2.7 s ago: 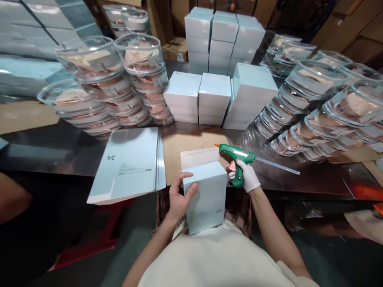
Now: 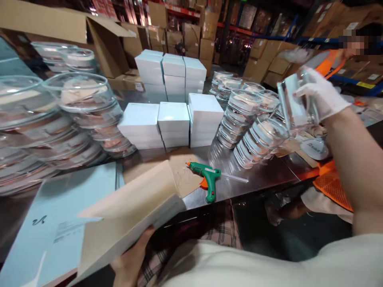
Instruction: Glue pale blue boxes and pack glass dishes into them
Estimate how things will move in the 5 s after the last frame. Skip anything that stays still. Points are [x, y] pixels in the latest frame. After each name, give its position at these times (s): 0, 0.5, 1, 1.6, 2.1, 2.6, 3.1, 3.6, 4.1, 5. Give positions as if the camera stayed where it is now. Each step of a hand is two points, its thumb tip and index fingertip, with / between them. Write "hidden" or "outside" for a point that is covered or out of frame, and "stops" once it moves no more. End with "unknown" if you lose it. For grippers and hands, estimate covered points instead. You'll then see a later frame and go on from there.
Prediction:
green hot glue gun: [207, 175] [207, 175] [207, 175] [205, 171] [222, 170] [211, 171] [203, 172] [193, 178] stops
pale blue box: [132, 219] [174, 183] [171, 197] [170, 201] [178, 210] [177, 216] [173, 216] [176, 223] [171, 217] [150, 137]
set of glass dishes: hidden [187, 150] [170, 197] hidden hidden hidden hidden hidden hidden hidden
left hand: [144, 216]/[131, 204] [185, 200]/[153, 181] unknown

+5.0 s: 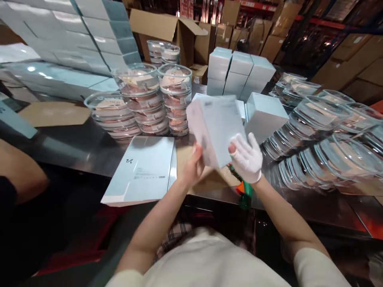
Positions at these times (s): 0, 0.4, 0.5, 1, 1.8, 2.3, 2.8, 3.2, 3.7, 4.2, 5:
green hot glue gun: [246, 192] [246, 192] [246, 192] [246, 192] [246, 192] [246, 192] [246, 192] [244, 180] [267, 176] [237, 203] [245, 178]
pale blue box: [217, 129] [235, 99] [235, 104] stops
pale blue box: [141, 169] [141, 169] [141, 169] [184, 169] [195, 232] [203, 210] [213, 204] [203, 211] [210, 209] [218, 212] [214, 210]
left hand: [196, 134]/[209, 130] [186, 140]/[176, 129] [158, 145]/[146, 140] [175, 176]/[158, 161] [189, 241]/[197, 208] [189, 212]/[188, 190] [202, 220]/[199, 201] [200, 208]/[197, 199] [206, 201]/[203, 193] [220, 200]/[216, 191] [208, 203]/[204, 193]
right hand: [228, 152]/[222, 145] [236, 104]/[237, 97] [233, 108]/[235, 102] [224, 165]/[218, 154] [216, 225]/[200, 233] [227, 211]/[237, 185] [237, 211]/[228, 195] [247, 191]/[251, 192] [255, 188]/[259, 188] [230, 211]/[235, 214] [250, 177]/[250, 183]

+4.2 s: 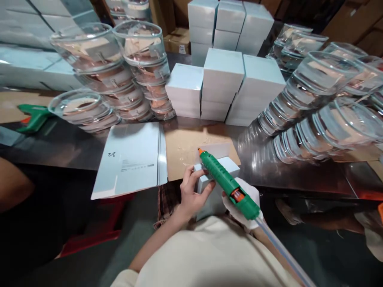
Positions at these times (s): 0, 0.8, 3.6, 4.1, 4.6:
green hot glue gun: [228, 183] [239, 157] stops
pale blue box: [212, 191] [208, 190] [209, 168] [202, 166] [203, 169]
set of glass dishes: [351, 124] [351, 124] [300, 116] [203, 160] hidden
left hand: [211, 181]/[206, 173] [198, 186]/[194, 176] [202, 174]/[181, 157] [180, 182]/[172, 160] [187, 186]/[186, 174]
right hand: [221, 191]/[226, 193] [243, 155]/[244, 161] [264, 124]/[294, 87] [253, 159]/[240, 141] [232, 159]/[236, 150]

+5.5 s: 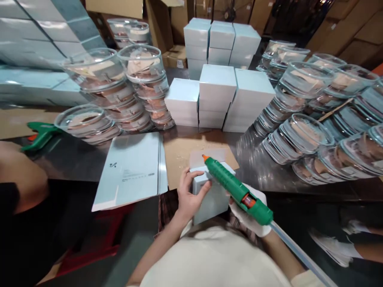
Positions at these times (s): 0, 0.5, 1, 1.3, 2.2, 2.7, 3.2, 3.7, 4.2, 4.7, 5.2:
green hot glue gun: [243, 177] [244, 173] [233, 161] stops
pale blue box: [211, 195] [209, 190] [210, 194] [207, 200] [184, 125] [174, 68] [181, 78] stops
pale blue box: [129, 171] [129, 171] [129, 171] [129, 171] [129, 171] [129, 171] [129, 171] [138, 151] [195, 213] [199, 189] [213, 194]
left hand: [207, 181]/[202, 176] [203, 184]/[198, 178] [202, 189]/[195, 182] [195, 184]/[180, 171] [138, 174]/[132, 160] [126, 184]/[109, 175] [134, 172]/[113, 165] [143, 169]/[118, 150] [184, 215]/[183, 188] [189, 204]/[180, 187] [203, 210]/[194, 190]

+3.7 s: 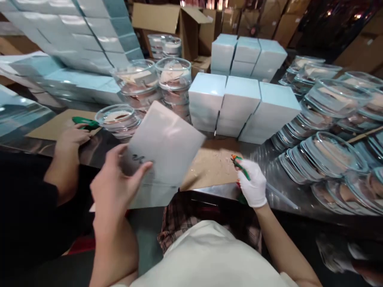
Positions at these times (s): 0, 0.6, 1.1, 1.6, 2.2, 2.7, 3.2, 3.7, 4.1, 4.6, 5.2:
green hot glue gun: [241, 168] [241, 168] [241, 168] [241, 168] [253, 174] [251, 201] [254, 192] [251, 176] [256, 174] stops
pale blue box: [160, 151] [204, 221] [209, 197] [223, 204] [213, 204] [222, 208] [221, 204] [217, 207] [221, 212] [219, 204] [225, 194]
left hand: [163, 169]/[144, 149] [192, 220]/[194, 193] [197, 210]/[190, 191] [212, 219]/[205, 197] [204, 199]/[200, 190] [222, 196]/[217, 187] [218, 197]/[212, 188] [209, 197]/[203, 187] [211, 201]/[203, 189] [201, 191]/[196, 188] [212, 199]/[210, 175]
right hand: [237, 169]/[233, 164] [230, 202]/[219, 207] [243, 216]/[249, 187] [241, 198]/[247, 188] [253, 183]/[256, 187] [240, 212]/[241, 206] [246, 204]/[250, 201] [253, 176]/[252, 185] [240, 183]/[230, 177] [241, 201]/[236, 184] [272, 174]/[273, 169]

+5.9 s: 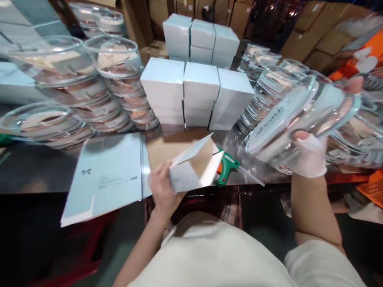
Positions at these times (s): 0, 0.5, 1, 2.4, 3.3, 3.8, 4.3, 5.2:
green hot glue gun: [227, 164] [227, 164] [227, 164] hidden [221, 156] stops
pale blue box: [194, 166] [195, 167] [189, 171] [196, 193] [202, 190] [195, 195] [204, 173] [235, 66]
set of glass dishes: [299, 121] [193, 168] hidden hidden hidden hidden hidden hidden
left hand: [189, 183]/[165, 165] [183, 190]/[169, 165] [178, 190]/[169, 175] [194, 179]/[188, 173] [193, 187]/[185, 181] [189, 183]/[185, 181] [168, 162]/[168, 156] [105, 163]/[82, 165]
right hand: [266, 122]/[337, 82] [227, 175]/[217, 160] [208, 160]/[211, 149] unknown

